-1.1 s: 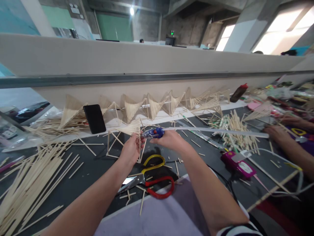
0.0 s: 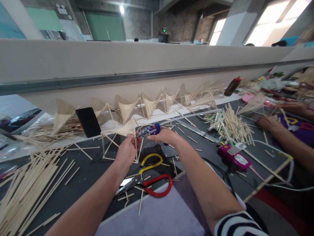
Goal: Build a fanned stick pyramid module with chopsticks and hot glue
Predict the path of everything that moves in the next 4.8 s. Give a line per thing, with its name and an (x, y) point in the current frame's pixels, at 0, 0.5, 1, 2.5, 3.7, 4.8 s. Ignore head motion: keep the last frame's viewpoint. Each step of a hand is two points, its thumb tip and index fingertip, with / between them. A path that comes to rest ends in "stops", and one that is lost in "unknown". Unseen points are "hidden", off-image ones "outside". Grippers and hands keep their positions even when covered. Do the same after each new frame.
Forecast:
blue hot glue gun: (150, 130) (151, 129) (155, 125) (152, 126) (150, 129) (152, 127)
right hand: (148, 138)/(150, 137) (148, 137)/(151, 137) (149, 130)/(154, 135) (147, 133)/(151, 136) stops

